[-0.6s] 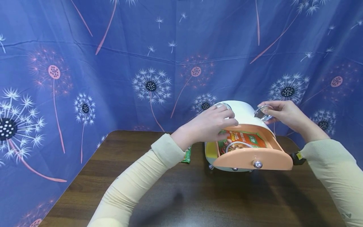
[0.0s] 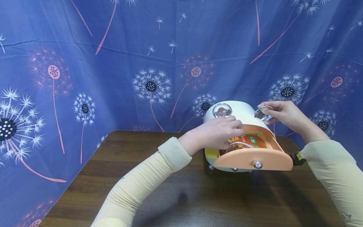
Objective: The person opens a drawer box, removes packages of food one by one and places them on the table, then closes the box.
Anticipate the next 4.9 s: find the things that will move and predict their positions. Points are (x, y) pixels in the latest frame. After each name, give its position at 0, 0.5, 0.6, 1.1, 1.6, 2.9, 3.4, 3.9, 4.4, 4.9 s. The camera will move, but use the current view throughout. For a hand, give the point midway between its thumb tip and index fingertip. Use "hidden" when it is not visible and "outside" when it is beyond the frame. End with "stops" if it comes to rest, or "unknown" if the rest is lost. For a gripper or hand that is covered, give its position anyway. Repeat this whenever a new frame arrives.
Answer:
red and green soup packet: (246, 141) (246, 141) (246, 141) (254, 141) (253, 141) (259, 143) (260, 143) (259, 138) (258, 135) (259, 132)
left hand: (243, 142) (245, 147) (246, 148) (252, 153) (252, 156) (258, 151) (258, 148) (253, 138) (251, 132) (251, 127)

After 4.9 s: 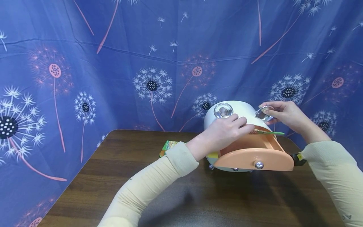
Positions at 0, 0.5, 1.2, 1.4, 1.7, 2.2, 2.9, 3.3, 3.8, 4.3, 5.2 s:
red and green soup packet: (261, 132) (266, 131) (266, 126) (266, 125) (261, 122) (253, 117) (235, 115) (221, 114) (201, 112) (189, 117) (175, 123)
left hand: (252, 127) (255, 125) (253, 121) (252, 120) (248, 116) (239, 113) (221, 111) (209, 110) (192, 110) (183, 116) (169, 122)

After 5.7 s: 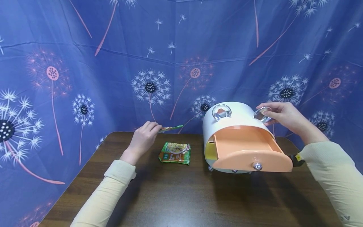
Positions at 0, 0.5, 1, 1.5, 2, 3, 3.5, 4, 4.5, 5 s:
red and green soup packet: (167, 129) (162, 132) (159, 139) (156, 142) (156, 143) (154, 148) (153, 150) (144, 152) stops
left hand: (162, 128) (156, 132) (152, 138) (148, 141) (147, 144) (148, 155) (148, 160) (154, 157) (160, 155) (165, 155)

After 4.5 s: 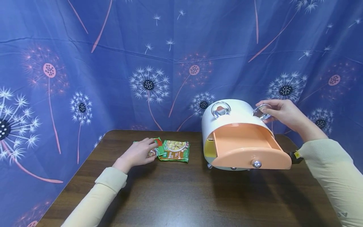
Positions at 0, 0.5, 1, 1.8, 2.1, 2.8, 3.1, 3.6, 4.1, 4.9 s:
left hand: (159, 152) (164, 153) (170, 152) (187, 152) (197, 153) (222, 153) (230, 156) (247, 161) (261, 167) (272, 168)

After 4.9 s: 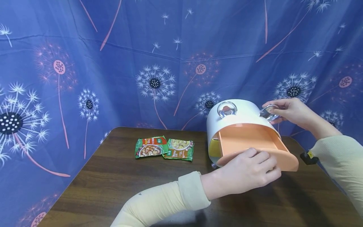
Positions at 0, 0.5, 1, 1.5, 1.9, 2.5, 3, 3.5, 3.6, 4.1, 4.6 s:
peach drawer with silver knob: (255, 146) (254, 147) (253, 143) (251, 138) (249, 134) (247, 129) (247, 129) (246, 129) (246, 129) (245, 133) (245, 133)
left hand: (279, 170) (277, 171) (273, 163) (270, 156) (265, 151) (262, 145) (260, 141) (260, 142) (261, 142) (261, 145) (259, 152)

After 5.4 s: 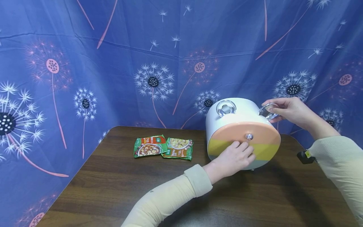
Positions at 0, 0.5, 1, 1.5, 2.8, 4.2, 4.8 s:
yellow drawer: (258, 151) (256, 151) (256, 152) (259, 153) (253, 157) (257, 164) (256, 165)
left hand: (254, 155) (254, 155) (255, 155) (256, 157) (262, 167) (267, 182) (268, 184)

